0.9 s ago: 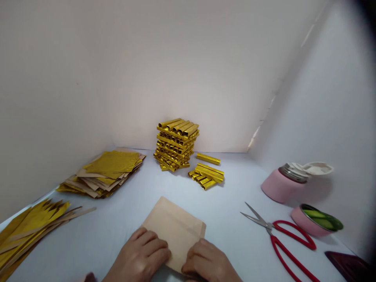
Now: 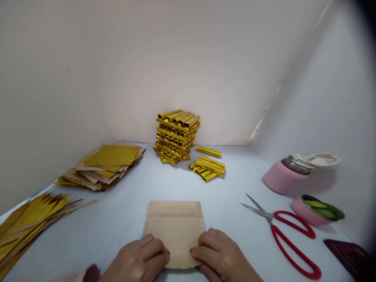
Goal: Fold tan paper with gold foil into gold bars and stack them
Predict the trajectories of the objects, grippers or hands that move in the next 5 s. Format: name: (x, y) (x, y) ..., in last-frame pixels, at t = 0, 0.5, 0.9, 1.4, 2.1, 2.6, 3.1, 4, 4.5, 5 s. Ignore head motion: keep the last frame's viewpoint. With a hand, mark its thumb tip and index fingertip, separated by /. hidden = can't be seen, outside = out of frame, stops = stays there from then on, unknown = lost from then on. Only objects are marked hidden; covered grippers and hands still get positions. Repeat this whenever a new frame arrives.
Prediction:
tan paper sheet with gold foil: (175, 233) (174, 229) (173, 234) (174, 231) (174, 231) (173, 231) (170, 232) (174, 233) (184, 252) (182, 259)
left hand: (169, 265)/(170, 267) (158, 249)/(163, 260) (159, 263)/(163, 271) (152, 246)/(154, 255) (150, 246)/(155, 243) (149, 247)/(170, 239) outside/(180, 259) outside/(158, 257) (161, 261)/(163, 223) (163, 273)/(171, 218)
right hand: (197, 255)/(192, 259) (200, 247)/(202, 268) (193, 262)/(185, 272) (201, 241)/(206, 258) (200, 239)/(204, 250) (200, 239)/(205, 251) (199, 251)/(189, 235) outside/(194, 253) unknown

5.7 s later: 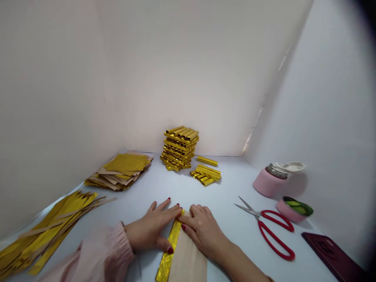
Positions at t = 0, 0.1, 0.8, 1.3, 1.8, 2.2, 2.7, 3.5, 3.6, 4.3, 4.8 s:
tan paper sheet with gold foil: (183, 251) (182, 252) (180, 242) (178, 242) (176, 243) (181, 240) (178, 238) (182, 232) (182, 233) (181, 227) (181, 227)
left hand: (175, 251)/(185, 216) (174, 249)/(182, 236) (161, 247)/(166, 229) (157, 247)/(161, 228) (155, 249)/(159, 228) (193, 256)/(191, 220) (160, 244)/(166, 216) (182, 259)/(182, 242) (180, 260)/(179, 249) (164, 236)/(169, 234) (162, 237)/(165, 230)
right hand: (185, 223)/(179, 218) (187, 220)/(181, 214) (199, 226)/(189, 217) (194, 228)/(189, 210) (189, 239)/(187, 216) (191, 240)/(187, 217) (193, 235)/(189, 215) (197, 252)/(189, 244) (200, 247)/(190, 247) (201, 233)/(204, 244) (203, 232)/(203, 239)

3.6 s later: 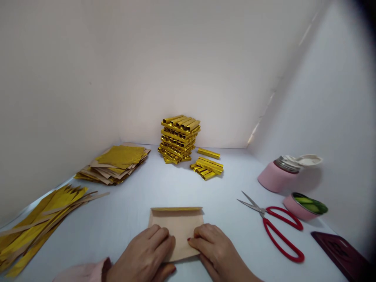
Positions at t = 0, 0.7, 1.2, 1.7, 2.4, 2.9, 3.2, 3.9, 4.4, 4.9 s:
tan paper sheet with gold foil: (179, 232) (178, 225) (178, 224) (177, 225) (177, 223) (177, 224) (180, 222) (178, 222) (179, 219) (172, 226)
left hand: (176, 261)/(175, 249) (159, 235)/(165, 233) (157, 236)/(161, 227) (155, 235)/(163, 221) (168, 272)/(179, 238) (165, 252)/(169, 245) (165, 226)/(182, 209) (164, 232)/(181, 217) (164, 223)/(179, 211) (167, 223)/(179, 215)
right hand: (199, 248)/(187, 246) (200, 232)/(203, 244) (202, 230)/(202, 238) (202, 231)/(202, 237) (175, 281)/(173, 241) (206, 270)/(195, 236) (204, 269)/(194, 237) (182, 245)/(178, 211) (186, 243)/(185, 215) (175, 264)/(168, 239)

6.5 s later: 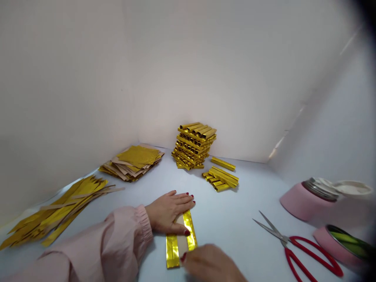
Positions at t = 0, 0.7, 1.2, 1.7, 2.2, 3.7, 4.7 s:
tan paper sheet with gold foil: (180, 236) (180, 226) (181, 224) (180, 222) (180, 220) (179, 222) (198, 245)
left hand: (191, 238)/(198, 204) (185, 261)/(179, 252) (171, 256)/(179, 263) (166, 256)/(177, 262) (178, 256)/(184, 253) (174, 272)/(168, 267) (177, 233)/(182, 217)
right hand: (194, 264)/(182, 257) (199, 252)/(192, 255) (195, 256)/(192, 265) (197, 248)/(194, 257) (196, 248)/(196, 250) (205, 266)/(189, 257) (166, 279)/(163, 273)

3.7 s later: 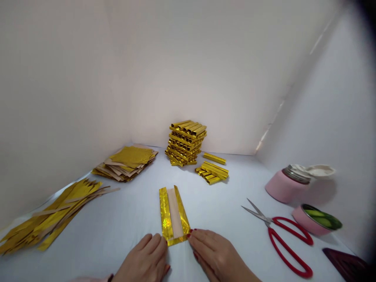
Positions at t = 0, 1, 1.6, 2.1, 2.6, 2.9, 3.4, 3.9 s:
tan paper sheet with gold foil: (175, 215) (193, 233) (193, 238) (187, 238) (187, 236) (185, 233) (185, 240) (185, 228)
left hand: (171, 260)/(166, 257) (173, 225)/(177, 211) (183, 222)/(180, 222) (176, 220)/(187, 214) (178, 218)/(185, 215) (176, 234)/(183, 215) (177, 279)/(182, 214) (176, 257)/(183, 206)
right hand: (198, 250)/(184, 244) (164, 268)/(161, 262) (204, 237)/(199, 246) (196, 253)/(192, 245) (196, 220)/(186, 207) (195, 229)/(188, 208) (194, 266)/(189, 208) (192, 250)/(190, 203)

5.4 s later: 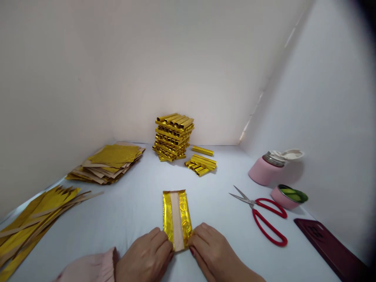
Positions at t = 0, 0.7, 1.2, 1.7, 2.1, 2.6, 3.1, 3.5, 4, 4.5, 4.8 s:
tan paper sheet with gold foil: (177, 219) (177, 219) (178, 219) (186, 221) (186, 219) (189, 221) (189, 221) (189, 220) (189, 220) (189, 219) (190, 223)
left hand: (168, 249)/(171, 256) (170, 259)/(174, 258) (174, 274)/(176, 250) (178, 249)/(179, 248) (175, 249)/(175, 250) (168, 246)/(175, 252) (172, 241)/(179, 245) (171, 232)/(174, 244) (169, 229)/(173, 237) (172, 233)/(181, 232) (168, 238)/(178, 241)
right hand: (195, 245)/(188, 253) (195, 242)/(187, 247) (199, 252)/(186, 254) (186, 265)/(177, 268) (208, 232)/(199, 229) (216, 230)/(207, 229) (216, 228)/(209, 232) (214, 222)/(215, 231) (213, 221)/(214, 229) (212, 221)/(214, 229) (213, 229)/(214, 236)

